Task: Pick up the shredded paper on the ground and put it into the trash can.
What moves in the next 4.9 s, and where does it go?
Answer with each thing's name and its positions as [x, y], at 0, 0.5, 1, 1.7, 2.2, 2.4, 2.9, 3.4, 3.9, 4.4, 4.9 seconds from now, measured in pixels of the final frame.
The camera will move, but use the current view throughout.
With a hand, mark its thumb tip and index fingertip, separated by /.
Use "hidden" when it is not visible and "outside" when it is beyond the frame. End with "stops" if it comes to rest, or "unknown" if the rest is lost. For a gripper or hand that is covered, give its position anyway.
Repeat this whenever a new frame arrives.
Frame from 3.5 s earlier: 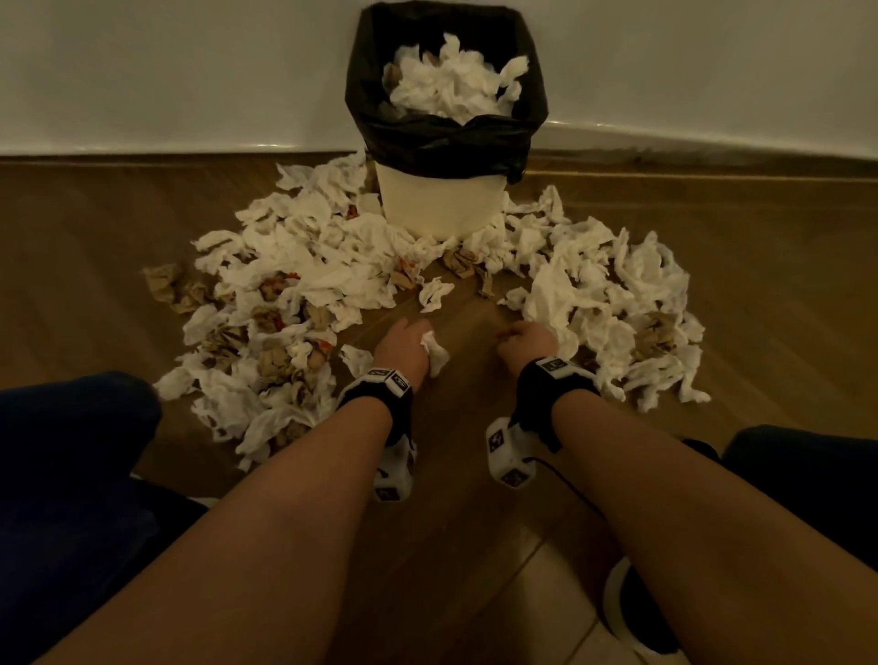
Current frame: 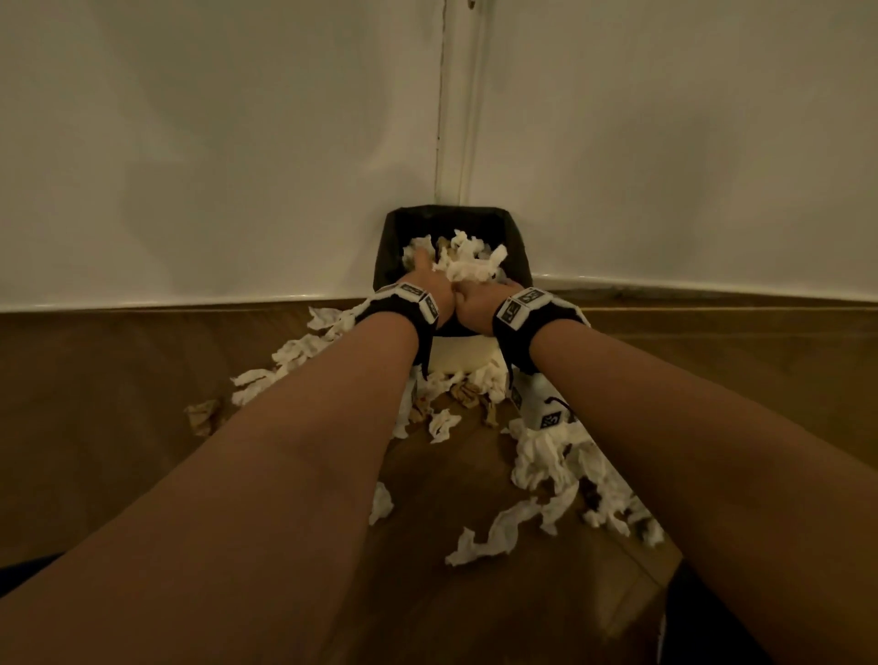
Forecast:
long twisted white paper strip: [495, 535] [495, 535] [495, 535] [495, 535] [513, 527] [510, 534] [470, 518] [457, 495] [452, 526] hidden hidden
short white paper strip: [557, 507] [557, 507] [557, 507] [557, 507] [557, 507] [548, 512] [544, 498] [509, 507] [516, 488] [524, 467] [505, 269]

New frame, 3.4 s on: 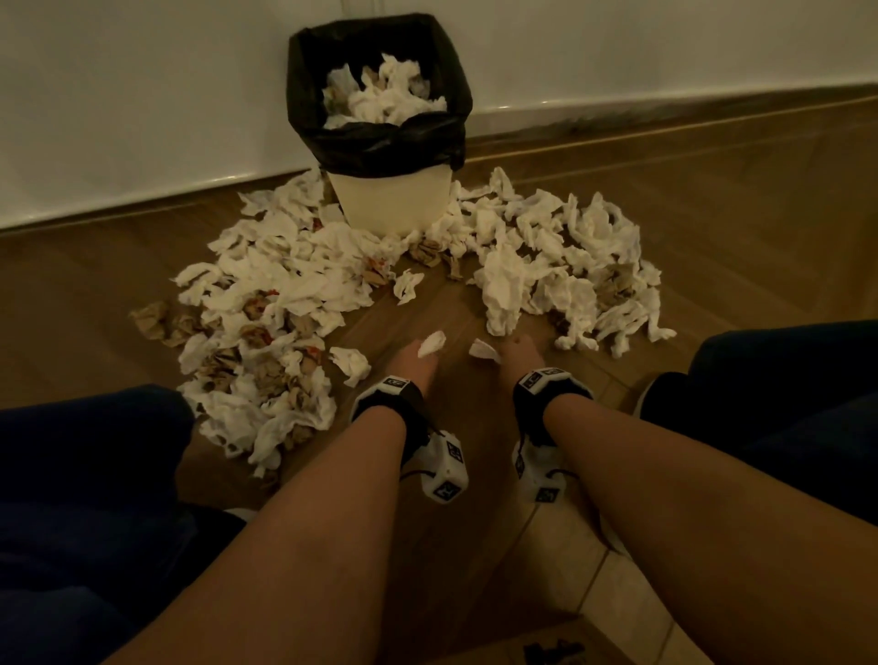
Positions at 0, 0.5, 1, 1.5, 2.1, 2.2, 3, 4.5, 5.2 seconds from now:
long twisted white paper strip: [431, 346] [431, 374] hidden hidden hidden hidden hidden hidden hidden
short white paper strip: [484, 351] [487, 329] [490, 302] [434, 70] hidden hidden hidden hidden hidden
small crumpled white paper: [407, 285] [407, 285] [407, 285] hidden hidden hidden [418, 299] [374, 60] [367, 106]
white tissue piece: hidden hidden hidden [455, 291] [455, 291] [455, 291] [445, 286] [409, 35] [411, 101]
left hand: [439, 340]/[433, 346] [435, 372]/[419, 340] [391, 277]/[396, 281] [369, 146]/[392, 146] [417, 274]/[421, 253] [416, 289]/[426, 262] [416, 297]/[412, 302] [378, 67]/[360, 50] [375, 150]/[373, 140]
right hand: [502, 359]/[498, 351] [497, 366]/[511, 384] [486, 304]/[494, 320] [435, 55]/[427, 65] [475, 51]/[461, 46] [483, 96]/[471, 96] [460, 302]/[444, 282] [401, 38]/[406, 36] [453, 113]/[445, 110]

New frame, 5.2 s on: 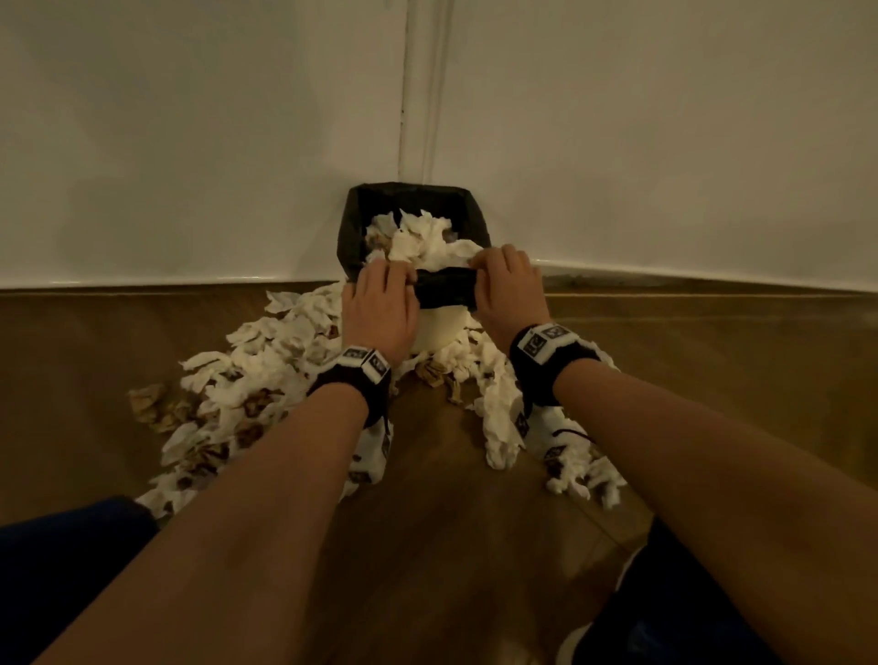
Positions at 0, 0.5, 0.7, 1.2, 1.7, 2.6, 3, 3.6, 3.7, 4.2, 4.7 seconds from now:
bunch of white and brown paper scraps: hidden hidden hidden [368, 392] [374, 400] [369, 419] [358, 410] [355, 411] [357, 409] [398, 328] [403, 212]
crumpled white tissue: hidden hidden [456, 355] [454, 350] [453, 387] [449, 416] [476, 428] [446, 422] [448, 415] [453, 339] [450, 239]
left hand: [410, 289]/[409, 281] [391, 410]/[401, 393] [397, 410]/[405, 384] [378, 441]/[381, 434] [417, 436]/[389, 437] [360, 400]/[375, 395] [365, 395]/[360, 395] [349, 406]/[364, 422] [351, 402]/[373, 408] [388, 325]/[394, 290] [406, 211]/[401, 188]
right hand: [481, 272]/[474, 267] [440, 401]/[433, 388] [435, 405]/[428, 386] [453, 380]/[443, 362] [448, 385]/[442, 388] [470, 429]/[457, 411] [458, 412]/[459, 412] [457, 431]/[449, 412] [455, 424]/[451, 408] [476, 339]/[463, 324] [458, 223]/[455, 215]

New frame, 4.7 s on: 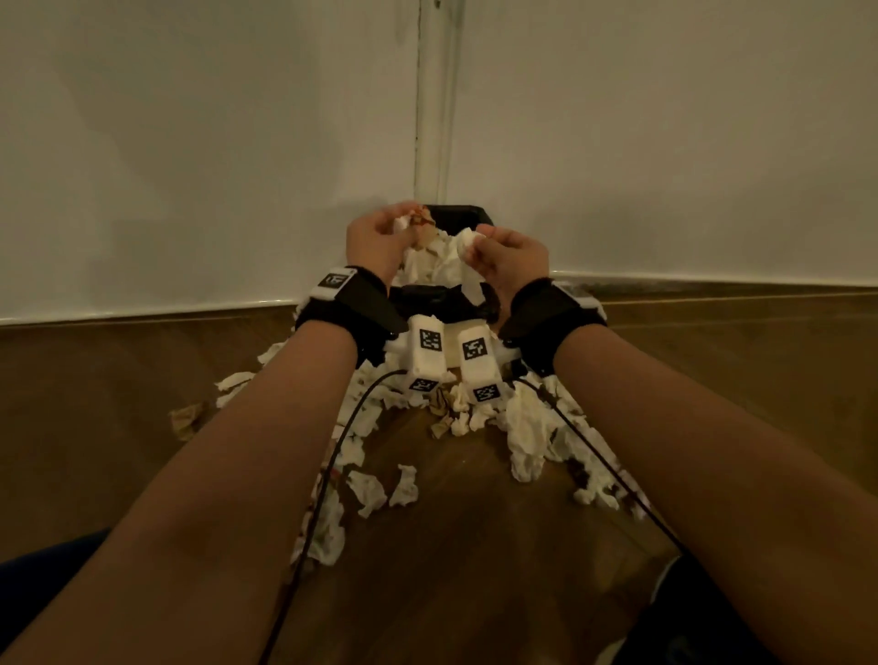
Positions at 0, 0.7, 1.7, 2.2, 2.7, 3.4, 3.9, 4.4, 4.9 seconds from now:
bunch of white and brown paper scraps: [420, 233] [409, 242] [404, 266] stops
crumpled brown paper: [440, 402] [440, 402] [445, 405] [446, 407] [429, 419] [393, 417] stops
twisted white paper scrap: hidden [460, 405] [460, 405] [460, 405] [460, 405] [483, 428] [497, 439] [483, 453] [483, 386]
left hand: [423, 233]/[417, 211] [425, 267]/[415, 270] [445, 392]/[449, 383] [439, 416]/[450, 389] [416, 427]/[425, 407] [400, 413]/[395, 402] [402, 410]/[407, 416] stops
right hand: [473, 242]/[470, 234] [423, 302]/[431, 301] [482, 371]/[474, 361] [492, 408]/[482, 404] [485, 411]/[482, 394] [480, 435]/[480, 423] [494, 415]/[506, 430] [460, 463]/[469, 451] [470, 457]/[472, 464]

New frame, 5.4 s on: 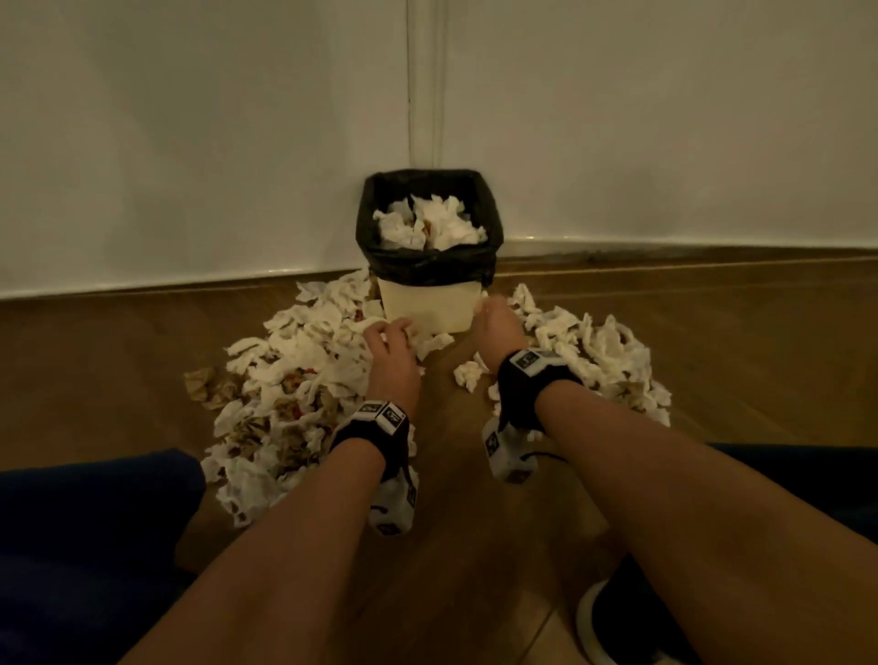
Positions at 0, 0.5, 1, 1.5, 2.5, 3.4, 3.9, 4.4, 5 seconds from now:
crumpled brown paper: [408, 302] [429, 185] [428, 194] [425, 220] stops
twisted white paper scrap: [474, 270] [471, 178] [477, 195] [465, 206] stops
small white paper scrap: [415, 376] [415, 376] [415, 376] [415, 376] [424, 387] [425, 412] [417, 300] [417, 184] [401, 223]
small white paper wad: [469, 373] [469, 373] [469, 373] [469, 373] [468, 373] [457, 402] [489, 305] [466, 189] [444, 229]
left hand: [406, 348]/[405, 323] [434, 190]/[428, 176] [434, 194]/[414, 175] [460, 251]/[465, 249] [437, 418]/[430, 384] [421, 416]/[428, 407] [433, 297]/[428, 294] [408, 180]/[421, 171] [418, 248]/[414, 253]
right hand: [480, 311]/[478, 313] [453, 191]/[468, 206] [470, 208]/[476, 201] [534, 209]/[529, 238] [476, 394]/[467, 380] [456, 398]/[456, 400] [488, 295]/[484, 292] [477, 168]/[470, 176] [438, 252]/[434, 251]

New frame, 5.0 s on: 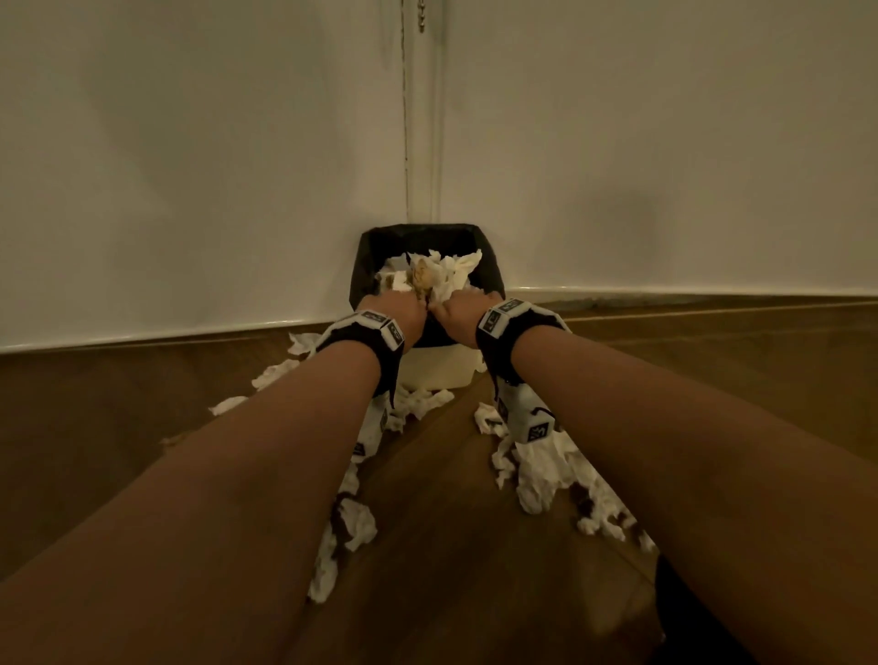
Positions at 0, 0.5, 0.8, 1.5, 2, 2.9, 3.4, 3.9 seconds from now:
bunch of trailing white paper strips: [495, 432] [495, 432] [495, 432] [537, 426] [507, 435] [502, 438] [496, 429] [494, 424]
clump of white and brown paper shreds: [598, 506] [598, 506] [598, 506] [603, 460] [583, 467] [576, 454] [593, 445] [587, 451]
left hand: [417, 307]/[412, 310] [497, 402]/[501, 392] [521, 461]/[535, 443] [527, 419]/[533, 393] [487, 411]/[481, 408] [480, 416]/[502, 412] [499, 426]/[492, 405] [494, 420]/[482, 410]
right hand: [438, 311]/[434, 308] [579, 331]/[571, 326] [601, 415]/[589, 406] [606, 442]/[603, 439] [565, 490]/[568, 456] [575, 429]/[579, 445] [600, 441]/[595, 442] [586, 439]/[578, 442]

